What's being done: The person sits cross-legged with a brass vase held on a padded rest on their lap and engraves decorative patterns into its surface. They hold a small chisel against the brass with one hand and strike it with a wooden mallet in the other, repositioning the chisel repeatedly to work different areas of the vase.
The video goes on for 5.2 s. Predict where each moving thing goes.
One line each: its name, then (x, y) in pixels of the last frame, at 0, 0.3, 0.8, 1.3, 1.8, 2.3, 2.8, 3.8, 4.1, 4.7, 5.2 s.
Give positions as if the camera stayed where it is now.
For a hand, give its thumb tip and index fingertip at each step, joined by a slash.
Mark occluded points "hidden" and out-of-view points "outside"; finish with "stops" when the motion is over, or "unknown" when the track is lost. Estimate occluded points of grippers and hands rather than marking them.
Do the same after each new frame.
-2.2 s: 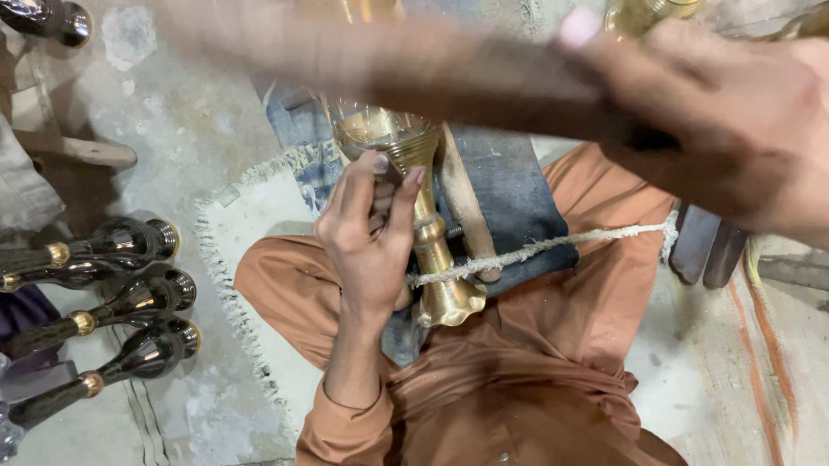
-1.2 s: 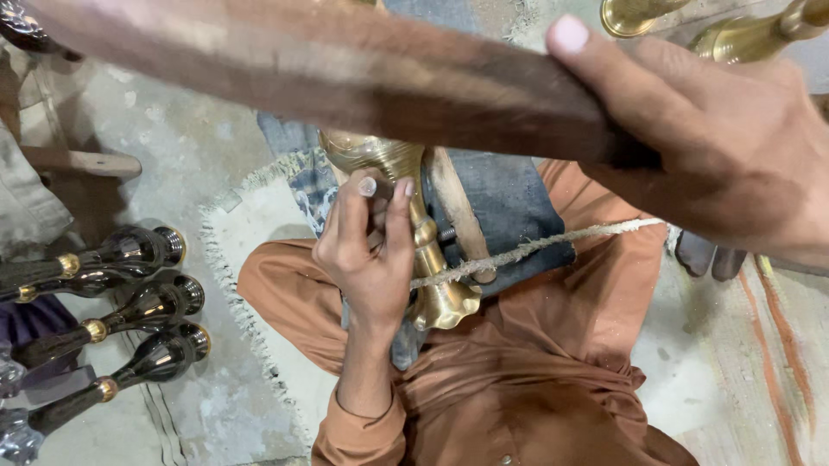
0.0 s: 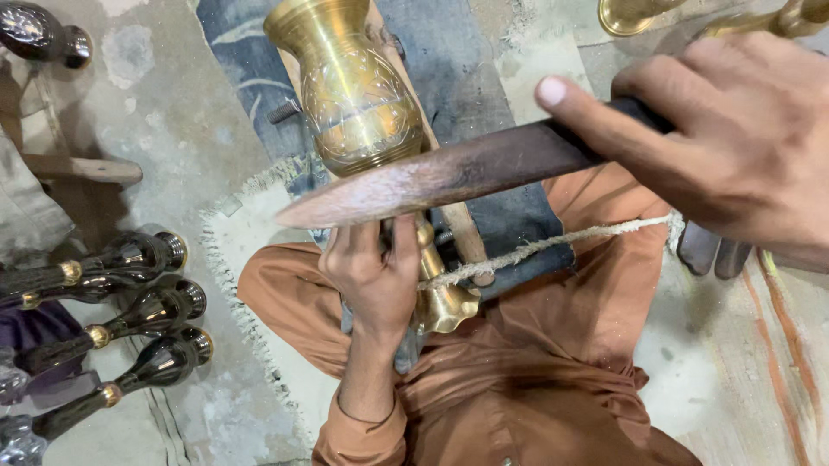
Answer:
wooden mallet stick: (473, 168) (436, 177) (418, 145) (573, 108) (635, 99) (611, 68) (579, 66) (710, 45) (534, 117) (525, 126) (626, 55)
small metal chisel: (386, 230) (390, 237) (356, 224) (312, 208) (403, 161) (416, 154) (432, 145) (435, 153) (435, 160) (431, 170) (440, 163)
left hand: (402, 205)/(390, 195) (407, 209)/(392, 202) (412, 208)/(401, 203) (350, 193)/(318, 185) (425, 179)/(404, 142) (429, 176)/(415, 134) (446, 170)/(435, 132) (448, 177)/(443, 137) (447, 179)/(441, 152) (451, 186)/(445, 153) (446, 189)/(441, 155)
right hand: (623, 155)/(553, 93) (607, 145)/(581, 71) (597, 161)/(564, 72) (646, 177)/(670, 93) (652, 198)/(698, 91) (666, 150)/(709, 40) (657, 133)/(686, 29) (632, 147)/(682, 20) (677, 148)/(636, 76) (659, 149)/(611, 79) (654, 148)/(728, 17)

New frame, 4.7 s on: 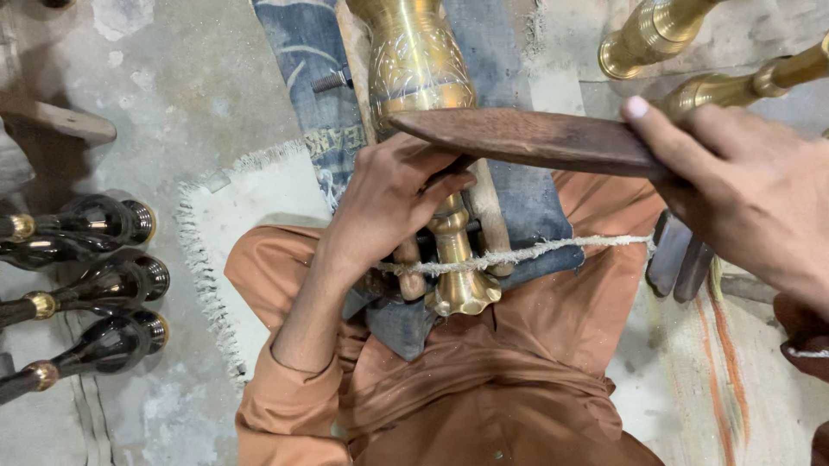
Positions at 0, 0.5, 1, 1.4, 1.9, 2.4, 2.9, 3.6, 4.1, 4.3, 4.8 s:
wooden mallet stick: (538, 140) (645, 87) (568, 148) (601, 107) (586, 143) (724, 88) (591, 90) (527, 118) (533, 138) (505, 113) (528, 106)
small metal chisel: (456, 164) (465, 159) (462, 168) (457, 173) (457, 166) (455, 151) (460, 157) (427, 161) (425, 179) (425, 163) (444, 165)
left hand: (474, 182)/(472, 150) (467, 184)/(467, 151) (471, 189)/(469, 160) (465, 197)/(460, 172) (472, 190)/(460, 149) (465, 172)/(454, 126) (469, 181)/(465, 147) (452, 173)/(431, 151) (454, 176)/(438, 150) (448, 173)/(425, 148) (453, 184)/(442, 158)
right hand: (650, 176)/(625, 106) (655, 172)/(737, 66) (648, 199)/(650, 119) (646, 188)/(680, 102) (661, 199)/(680, 119) (679, 160)/(773, 63) (638, 173)/(709, 65) (651, 168)/(624, 86) (659, 154)/(620, 82) (636, 154)/(618, 56) (632, 168)/(628, 73)

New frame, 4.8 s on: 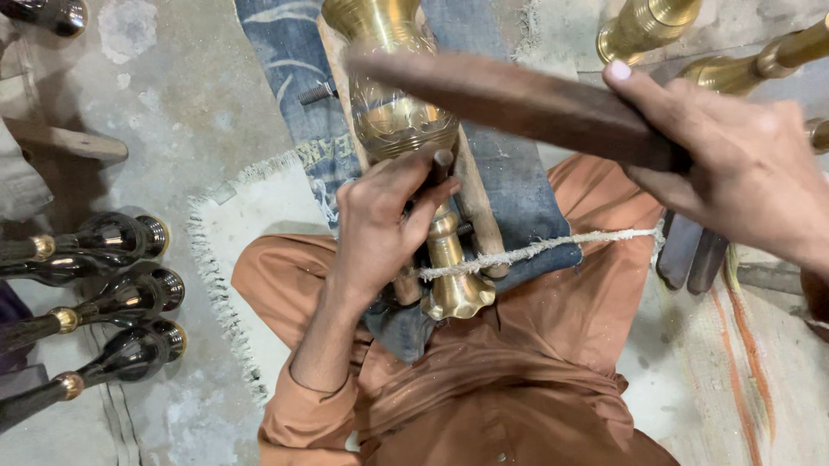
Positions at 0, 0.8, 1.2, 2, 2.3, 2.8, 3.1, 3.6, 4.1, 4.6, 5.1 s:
wooden mallet stick: (518, 104) (618, 153) (598, 154) (632, 111) (586, 73) (516, 154) (467, 159) (548, 118) (621, 182) (579, 128) (504, 126)
small metal chisel: (437, 168) outside (269, 32) (443, 150) (434, 155) (389, 204) (405, 186) (436, 150) (490, 168) (403, 155) (400, 181)
engraved brass vase: (407, 127) (407, 122) (399, 112) stops
left hand: (447, 187)/(434, 161) (335, 14)/outside (316, 55)/(290, 30) (454, 166)/(450, 128) (451, 168)/(443, 153) (418, 177)/(398, 160) (414, 182)/(402, 180) (450, 163)/(443, 135) (465, 168)/(487, 148) (434, 165)/(404, 138) (429, 162)/(411, 145)
right hand: (629, 161)/(617, 64) (597, 247)/(623, 199) (587, 253)/(616, 193) (693, 198)/(766, 115) (666, 168)/(720, 66) (646, 114)/(662, 130) (650, 121)/(698, 68) (663, 178)/(688, 96) (630, 235)/(680, 198) (704, 157)/(720, 99) (666, 116)/(659, 42)

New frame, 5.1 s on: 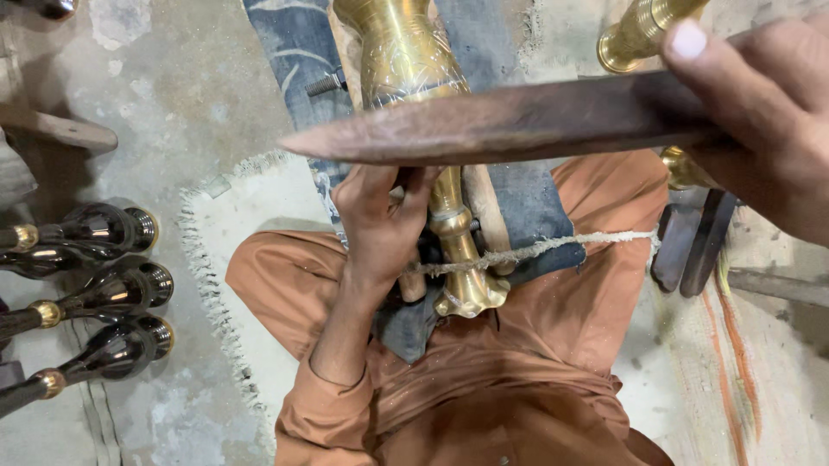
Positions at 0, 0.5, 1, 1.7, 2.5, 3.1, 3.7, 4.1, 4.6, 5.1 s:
wooden mallet stick: (512, 124) (422, 92) (456, 138) (502, 144) (525, 143) (491, 161) (540, 124) (520, 116) (663, 94) (570, 160)
small metal chisel: (404, 177) (404, 160) (399, 201) (400, 208) (391, 201) (402, 213) (444, 148) (444, 149) (479, 128) (514, 154)
left hand: (434, 159)/(416, 141) (432, 163)/(408, 143) (420, 174)/(405, 165) (419, 178)/(403, 168) (409, 178)/(394, 169) (419, 178)/(401, 157) (457, 151)/(444, 132) (457, 148)/(444, 114) (477, 154)/(485, 112) (493, 159)/(510, 139)
right hand: (672, 119)/(673, 43) (643, 93)/(601, 27) (650, 115)/(592, 65) (654, 139)/(576, 89) (658, 114)/(691, 118) (667, 131)/(625, 86) (656, 164)/(652, 93) (632, 150)/(623, 78) (627, 168)/(704, 90) (596, 223)/(626, 169)

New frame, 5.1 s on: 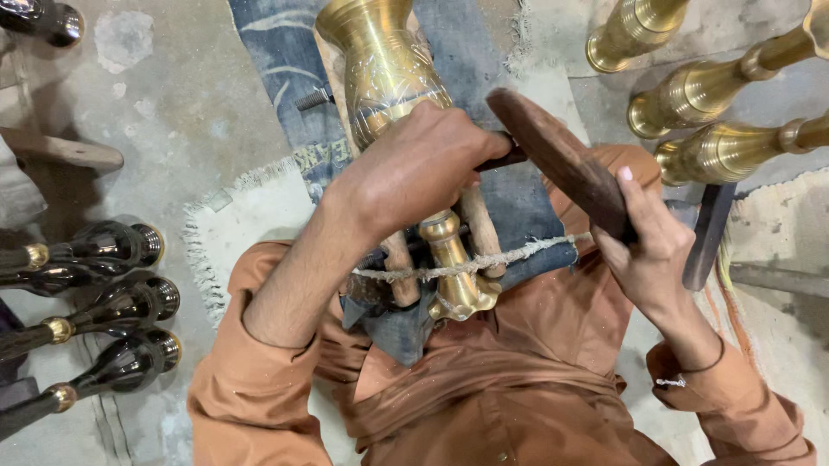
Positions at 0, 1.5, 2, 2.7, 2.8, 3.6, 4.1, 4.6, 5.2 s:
wooden mallet stick: (563, 162) (524, 130) (520, 129) (615, 143) (579, 161) (626, 162) (749, 78) (509, 97) (458, 110)
small metal chisel: (503, 158) (424, 170) (436, 165) (464, 179) (470, 178) (443, 158) (451, 162) (432, 165) (388, 172)
left hand: (483, 164)/(498, 144) (451, 163)/(443, 131) (458, 173)/(449, 146) (455, 191)/(464, 158) (453, 194)/(461, 161) (448, 176)/(450, 136) (454, 181)/(461, 144) (438, 176)/(442, 157) (419, 167)/(397, 158)
right hand: (593, 223)/(619, 168) (658, 147)/(654, 81) (648, 150)/(654, 81) (643, 180)/(692, 137) (638, 190)/(676, 146) (680, 199)/(729, 153) (707, 167)/(747, 118) (651, 134)/(650, 45) (596, 86)/(530, 35)

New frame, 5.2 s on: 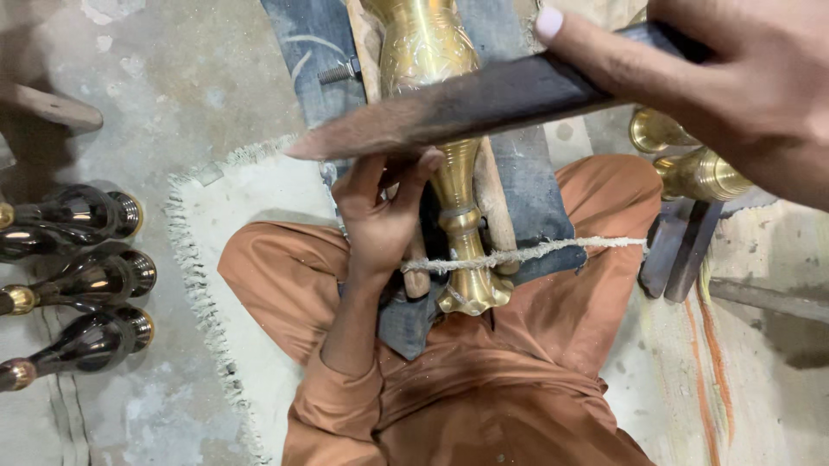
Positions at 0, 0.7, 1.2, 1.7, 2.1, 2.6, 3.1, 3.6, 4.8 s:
wooden mallet stick: (486, 101) (442, 88) (502, 90) (630, 58) (427, 69) (374, 86) (464, 117) (444, 110) (578, 71)
small metal chisel: (403, 159) (395, 158) (421, 150) (442, 149) (397, 159) (387, 171) (392, 177) (379, 180) (450, 140)
left hand: (435, 156)/(414, 146) (429, 157)/(415, 147) (448, 162)/(423, 125) (456, 171)/(457, 138) (431, 160)/(415, 154) (419, 167)/(398, 157) (419, 166)/(406, 169) (414, 170)/(386, 159) (467, 158)/(452, 126)
right hand: (628, 92)/(572, 32) (596, 50)/(530, 4) (685, 116)/(660, 34) (702, 127)/(706, 49) (620, 77)/(559, 13) (577, 78)/(467, 13) (615, 83)/(511, 32) (640, 100)/(568, 23) (668, 155)/(646, 78)

